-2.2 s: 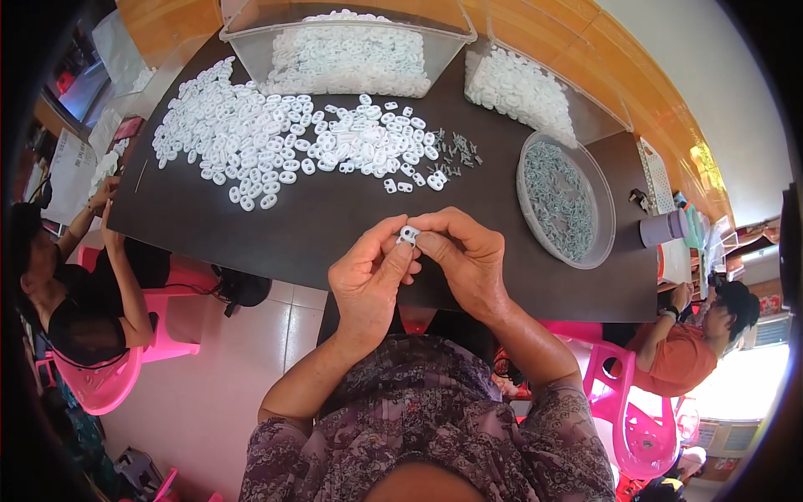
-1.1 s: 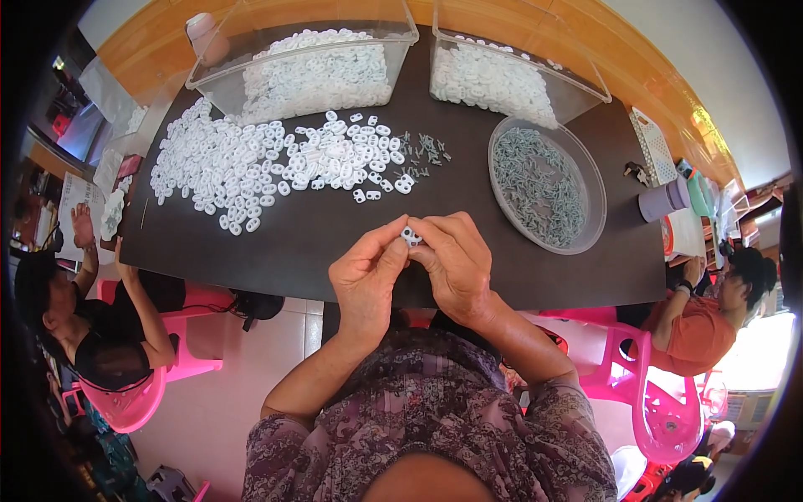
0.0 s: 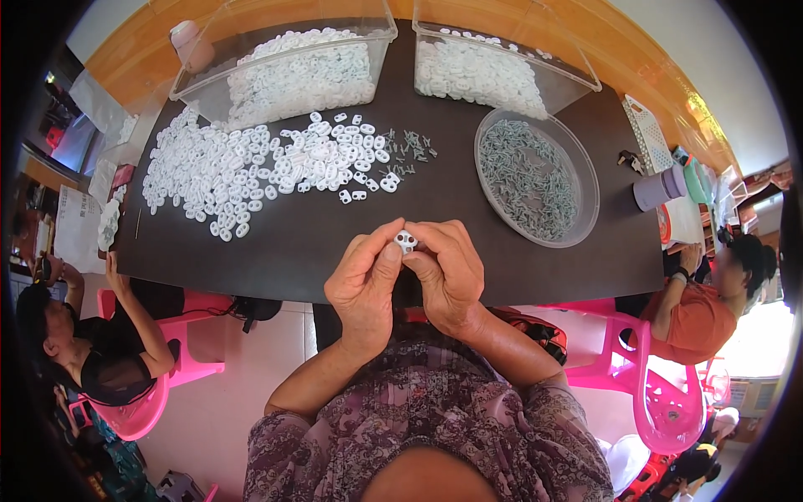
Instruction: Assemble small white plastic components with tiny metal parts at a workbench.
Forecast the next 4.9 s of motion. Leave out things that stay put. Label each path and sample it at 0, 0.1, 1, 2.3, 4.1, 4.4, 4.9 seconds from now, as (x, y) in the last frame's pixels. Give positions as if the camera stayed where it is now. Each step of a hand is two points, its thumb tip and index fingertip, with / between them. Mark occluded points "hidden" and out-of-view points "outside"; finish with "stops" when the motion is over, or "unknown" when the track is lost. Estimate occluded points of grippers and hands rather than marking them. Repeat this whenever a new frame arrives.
left hand: (395, 246)/(395, 224) (397, 248)/(398, 226) (384, 247)/(387, 225) (328, 213)/(332, 196) (338, 220)/(334, 216) (338, 218)/(331, 215) (347, 226)/(338, 222)
right hand: (407, 251)/(414, 225) (406, 252)/(414, 226) (392, 248)/(402, 227) (500, 91)/(497, 82) (411, 176)/(411, 174) (418, 175)/(421, 175) (429, 183)/(427, 176)

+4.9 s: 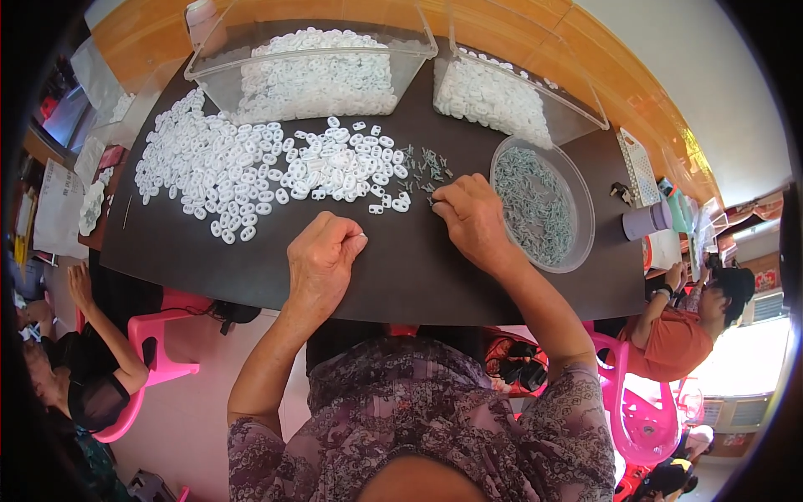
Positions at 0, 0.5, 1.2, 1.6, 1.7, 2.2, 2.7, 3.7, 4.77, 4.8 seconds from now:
white plastic base piece: (364, 236) (365, 233) hidden hidden hidden hidden (400, 181) (392, 238) (390, 248) (390, 249)
small gray pin: (430, 200) (424, 204) hidden hidden hidden (426, 214) (431, 216) (399, 241) (397, 250) (398, 251)
left hand: (361, 240)/(355, 235) (362, 235)/(358, 233) (414, 221)/(412, 228) (412, 212)/(411, 220) (414, 211)/(414, 218) (417, 176)/(412, 172) (398, 184)/(400, 179) (397, 237)/(398, 236) (387, 251)/(394, 240) (388, 251)/(394, 241)
right hand: (443, 203)/(442, 196) (435, 205)/(441, 205) (422, 226)/(422, 226) (422, 222)/(423, 219) (423, 220)/(423, 217) (432, 221)/(435, 218) (438, 222)/(441, 219) (407, 245)/(409, 243) (409, 251)/(406, 250) (409, 251)/(406, 250)

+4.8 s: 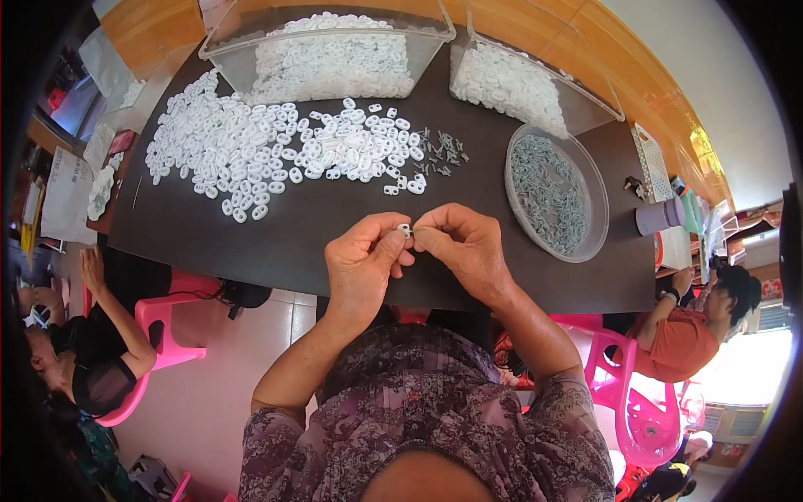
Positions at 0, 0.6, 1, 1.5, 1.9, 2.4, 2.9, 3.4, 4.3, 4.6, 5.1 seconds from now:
white plastic base piece: (404, 230) (409, 239) (409, 240) (394, 233) (391, 232) (395, 229) (400, 226) (412, 236) (410, 240) stops
white oval plastic cover: hidden hidden hidden hidden (414, 204) (416, 200) (434, 205) (428, 221) (425, 228) (424, 232) (423, 236)
left hand: (402, 232)/(408, 222) (410, 240)/(414, 233) (409, 241)/(416, 235) (392, 234)/(396, 225) (389, 232)/(392, 223) unknown
right hand: (423, 233)/(420, 232) (425, 241)/(421, 240) (425, 239)/(424, 242) (418, 198)/(418, 187) (426, 208)/(426, 200) (423, 210)/(423, 200) (442, 200)/(434, 197) (441, 220)/(431, 212) (436, 227)/(429, 218) (437, 229)/(429, 222) (437, 233)/(428, 225)

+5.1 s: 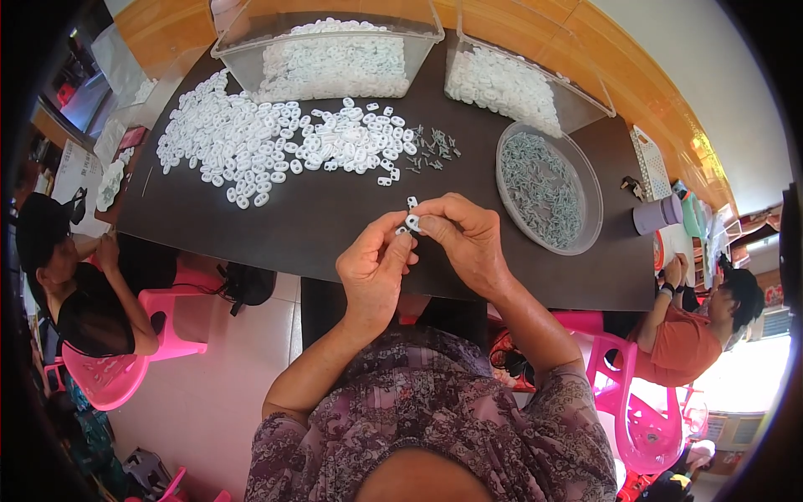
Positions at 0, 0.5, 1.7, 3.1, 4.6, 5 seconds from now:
white plastic base piece: (401, 231) (403, 231) (411, 235) (401, 245) (391, 241) (390, 244)
white oval plastic cover: (413, 223) (410, 226) (411, 227) (399, 235) (395, 235) (391, 239)
right hand: (426, 220)/(418, 213) (425, 226)/(414, 218) (415, 245)/(416, 214) (415, 237)/(406, 230) (400, 249)/(402, 224) (396, 251)/(398, 227)

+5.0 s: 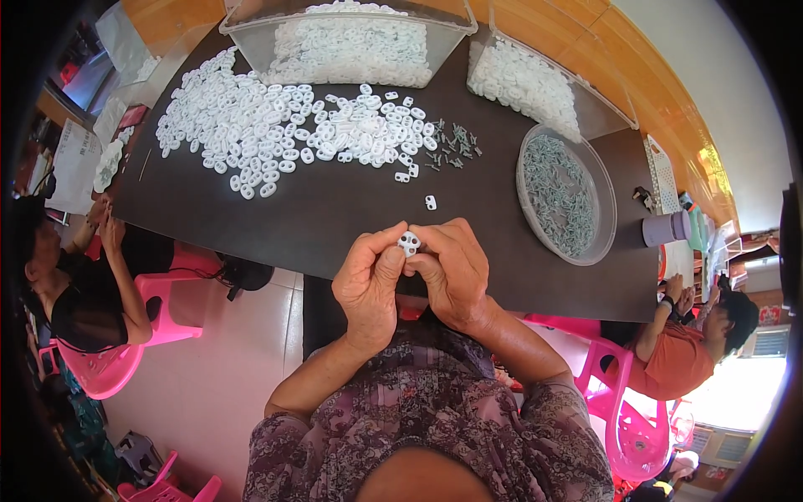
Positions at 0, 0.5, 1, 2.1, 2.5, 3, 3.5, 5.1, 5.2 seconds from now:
white plastic base piece: (408, 247) (411, 254) (407, 250) (410, 258) (500, 161) hidden hidden hidden hidden
white oval plastic cover: (409, 241) (413, 250) (407, 245) (411, 256) (501, 159) hidden hidden hidden hidden
white plastic base piece: hidden hidden hidden hidden hidden hidden (418, 204) (398, 212) (398, 214)
left hand: (400, 251)/(404, 230) (404, 258)/(406, 237) (395, 252)/(402, 234) (398, 260)/(400, 244) (386, 211)/(391, 198) (392, 187)/(396, 183) (410, 203)/(410, 201) (398, 211)/(402, 207) (398, 212)/(402, 208)
right hand: (413, 254)/(419, 230) (411, 261)/(419, 237) (405, 260)/(415, 236) (407, 262)/(416, 246) (514, 164)/(515, 158) (556, 50)/(559, 48) (434, 204)/(432, 196) (438, 206)/(443, 201) (437, 210)/(441, 203)

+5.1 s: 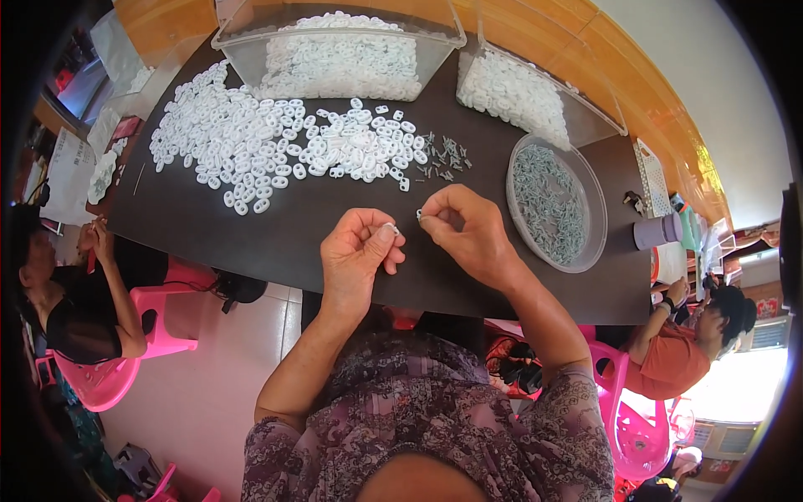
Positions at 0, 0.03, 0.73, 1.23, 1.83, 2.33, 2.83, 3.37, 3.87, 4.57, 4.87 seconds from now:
white plastic base piece: (390, 227) (390, 229) (397, 243) (396, 247) (389, 241) (382, 239) (376, 241) (371, 241) (371, 240) (368, 234) (370, 224)
small gray pin: hidden hidden (406, 243) (403, 246) (396, 240) (390, 237) (386, 239) (381, 239) (381, 238) (377, 231) (381, 222)
white oval plastic cover: hidden hidden hidden hidden hidden hidden hidden hidden hidden (405, 202) (393, 224)
left hand: (391, 226)/(394, 222) (391, 227)/(394, 223) (399, 243)/(403, 238) (399, 247)/(400, 243) (389, 242)/(394, 236) (382, 238)/(389, 234) (375, 242)/(378, 234) (369, 242)/(373, 233) (369, 242)/(373, 230) (366, 235)/(370, 226) (368, 226)/(372, 216)
right hand: (430, 220)/(435, 214) (428, 224)/(432, 217) (414, 246)/(416, 233) (410, 250)/(410, 237) (405, 241)/(405, 235) (406, 226)/(402, 221) (417, 168)/(395, 161) (445, 188)/(440, 179) (419, 173)/(403, 168) (416, 212)/(409, 201) (406, 234)/(398, 222)

